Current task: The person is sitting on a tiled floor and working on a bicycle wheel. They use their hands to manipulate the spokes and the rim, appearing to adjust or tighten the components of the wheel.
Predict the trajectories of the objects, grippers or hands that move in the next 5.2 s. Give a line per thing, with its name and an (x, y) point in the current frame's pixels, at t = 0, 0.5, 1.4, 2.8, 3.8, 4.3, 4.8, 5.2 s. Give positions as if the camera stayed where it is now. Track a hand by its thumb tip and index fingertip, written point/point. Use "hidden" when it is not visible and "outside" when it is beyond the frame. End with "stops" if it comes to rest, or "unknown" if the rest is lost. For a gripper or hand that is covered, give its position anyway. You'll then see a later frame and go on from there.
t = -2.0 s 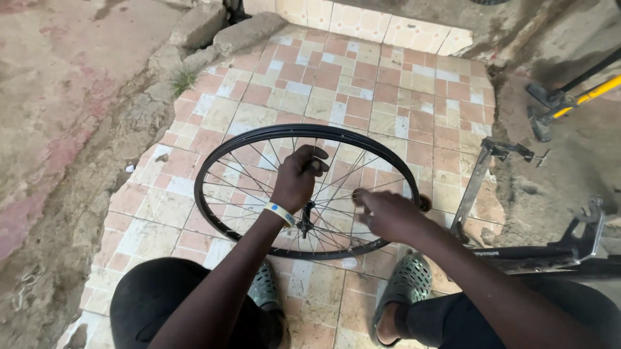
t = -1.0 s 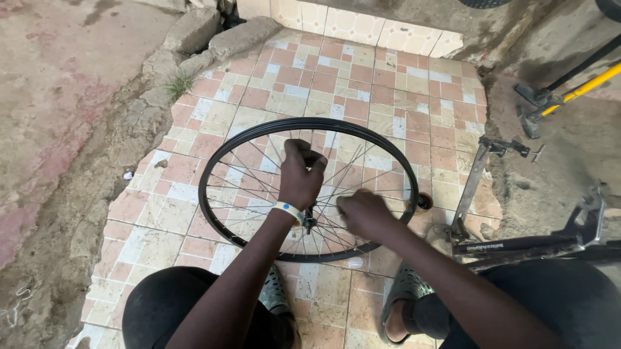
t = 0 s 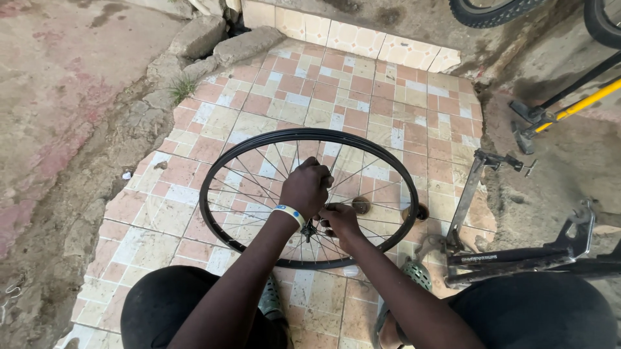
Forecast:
black spoked bicycle wheel: (310, 200) (305, 198) (306, 200) (304, 200) (303, 199) (299, 196) stops
left hand: (331, 180)/(326, 186) (320, 180)/(317, 182) (314, 175)/(313, 179) (307, 175)/(307, 177) (305, 174)/(306, 180) (298, 170)/(299, 176) (287, 167)/(288, 173) (297, 171)/(296, 174)
right hand: (318, 210)/(320, 211) (323, 192)/(323, 188) (330, 207)/(333, 194) (312, 216)/(316, 216) (306, 217)/(309, 211) (309, 215)/(312, 205) (338, 219)/(343, 220) (345, 221)/(338, 238)

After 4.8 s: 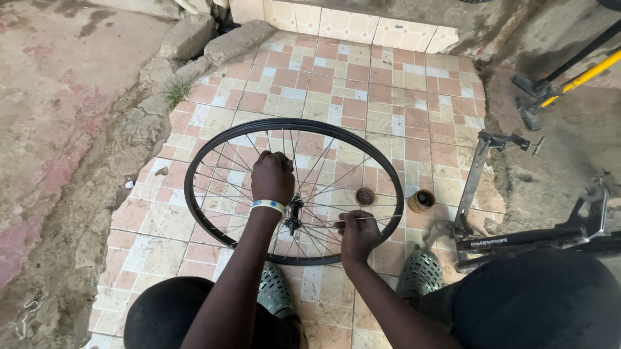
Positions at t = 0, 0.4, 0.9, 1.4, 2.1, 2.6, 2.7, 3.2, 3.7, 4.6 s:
black spoked bicycle wheel: (294, 193) (298, 196) (301, 195) (301, 194) (303, 197) (299, 195) (302, 197) (303, 194) (308, 193) (306, 185)
left hand: (287, 166)/(289, 172) (297, 169)/(296, 172) (300, 169)/(300, 175) (300, 169)/(300, 173) (302, 167)/(301, 170) (300, 165)/(299, 167) (299, 165)/(298, 167) (312, 167)/(310, 171) (319, 176)/(320, 177) (323, 164)/(321, 174)
right hand: (343, 214)/(348, 214) (351, 215)/(344, 233) (308, 204)/(309, 199) (311, 205)/(310, 203) (305, 211)/(300, 208) (338, 168)/(329, 177) (337, 177)/(329, 186) (314, 177)/(313, 168) (312, 165)/(325, 170) (367, 136)/(361, 129)

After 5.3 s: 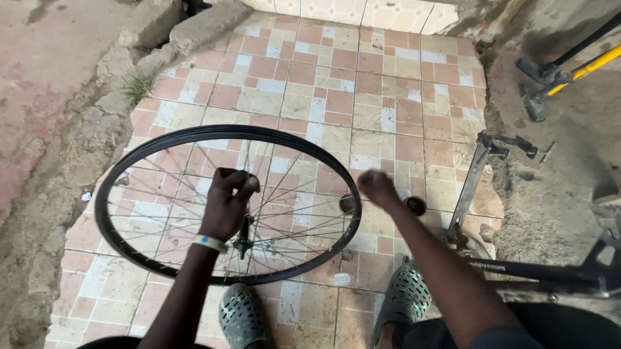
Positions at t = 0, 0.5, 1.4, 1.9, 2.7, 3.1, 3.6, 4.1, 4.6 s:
black spoked bicycle wheel: (229, 206) (263, 202) (264, 200) (252, 201) (261, 207) (260, 204) (244, 207) (235, 233) (241, 255)
left hand: (257, 177)/(257, 189) (273, 191)/(272, 201) (276, 194)/(269, 205) (267, 194)/(266, 205) (269, 205)/(269, 215) (269, 203)/(266, 215) (262, 193)/(263, 201) (271, 199)/(270, 210) (257, 230)/(257, 236)
right hand: (358, 185)/(358, 180) (367, 217)/(362, 211) (354, 216)/(357, 220) (353, 222)/(356, 219) (360, 211)/(360, 209) (355, 220)/(351, 225) (324, 167)/(327, 164) (284, 163)/(296, 159) (314, 190)/(315, 189)

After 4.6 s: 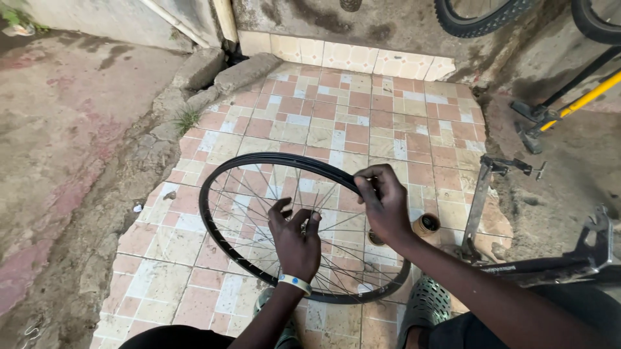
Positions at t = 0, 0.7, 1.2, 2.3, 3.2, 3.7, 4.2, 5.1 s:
black spoked bicycle wheel: (305, 229) (294, 228) (290, 229) (308, 222) (310, 218) (316, 219) (319, 219) (330, 221)
left hand: (316, 212)/(314, 218) (326, 221)/(335, 231) (327, 224)/(336, 234) (359, 240)/(352, 242) (345, 212)/(349, 213) (344, 212)/(349, 209) (345, 211)/(351, 207) (357, 205)/(354, 205)
right hand: (362, 178)/(362, 178) (373, 190)/(374, 188) (371, 193)/(372, 195) (358, 188)/(357, 185) (356, 192)/(344, 191) (360, 193)/(346, 193) (359, 194)/(348, 191) (365, 194)/(354, 193)

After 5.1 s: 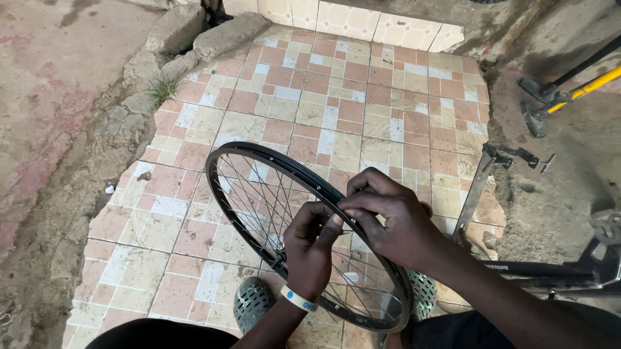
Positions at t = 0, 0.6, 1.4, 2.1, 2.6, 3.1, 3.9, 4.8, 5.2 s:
black spoked bicycle wheel: (307, 238) (308, 235) (315, 241) (313, 230) (318, 223) (325, 227) (329, 230) (330, 227) (320, 222)
left hand: (340, 217)/(337, 218) (341, 212)/(334, 214) (337, 205)/(341, 222) (319, 180)/(325, 184) (324, 184)/(326, 184) (332, 185)/(334, 186) (331, 186)/(339, 194) (339, 190)/(345, 193) (316, 175)/(326, 179)
right hand: (350, 208)/(336, 206) (363, 206)/(339, 200) (354, 210)/(343, 206) (331, 177)/(325, 175) (333, 177)/(328, 178) (342, 180)/(341, 181) (349, 186)/(341, 181) (360, 196)/(350, 178) (361, 186)/(349, 173)

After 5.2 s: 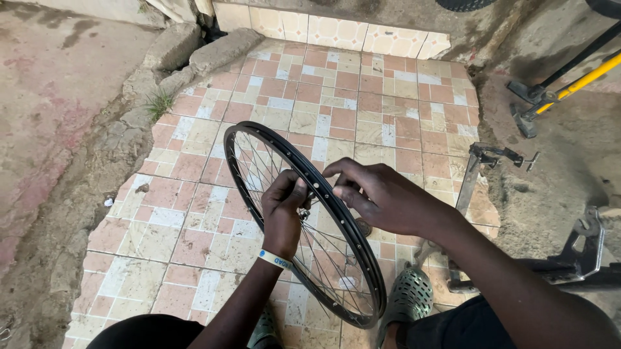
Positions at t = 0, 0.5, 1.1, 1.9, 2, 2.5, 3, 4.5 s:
black spoked bicycle wheel: (305, 225) (299, 218) (288, 212) (284, 205) (282, 204) (259, 201) (261, 194) (252, 175)
left hand: (302, 181)/(311, 184) (287, 176)/(299, 179) (260, 176)/(271, 167) (290, 178)/(289, 180) (295, 187)/(295, 187) (276, 179)/(288, 159) (289, 174)/(285, 200) (273, 166)/(270, 177)
right hand: (340, 189)/(329, 176) (337, 199)/(328, 190) (330, 200)/(320, 196) (339, 178)/(334, 183) (336, 178)/(331, 181) (364, 168)/(361, 168) (368, 226)/(365, 227) (353, 220)/(351, 226)

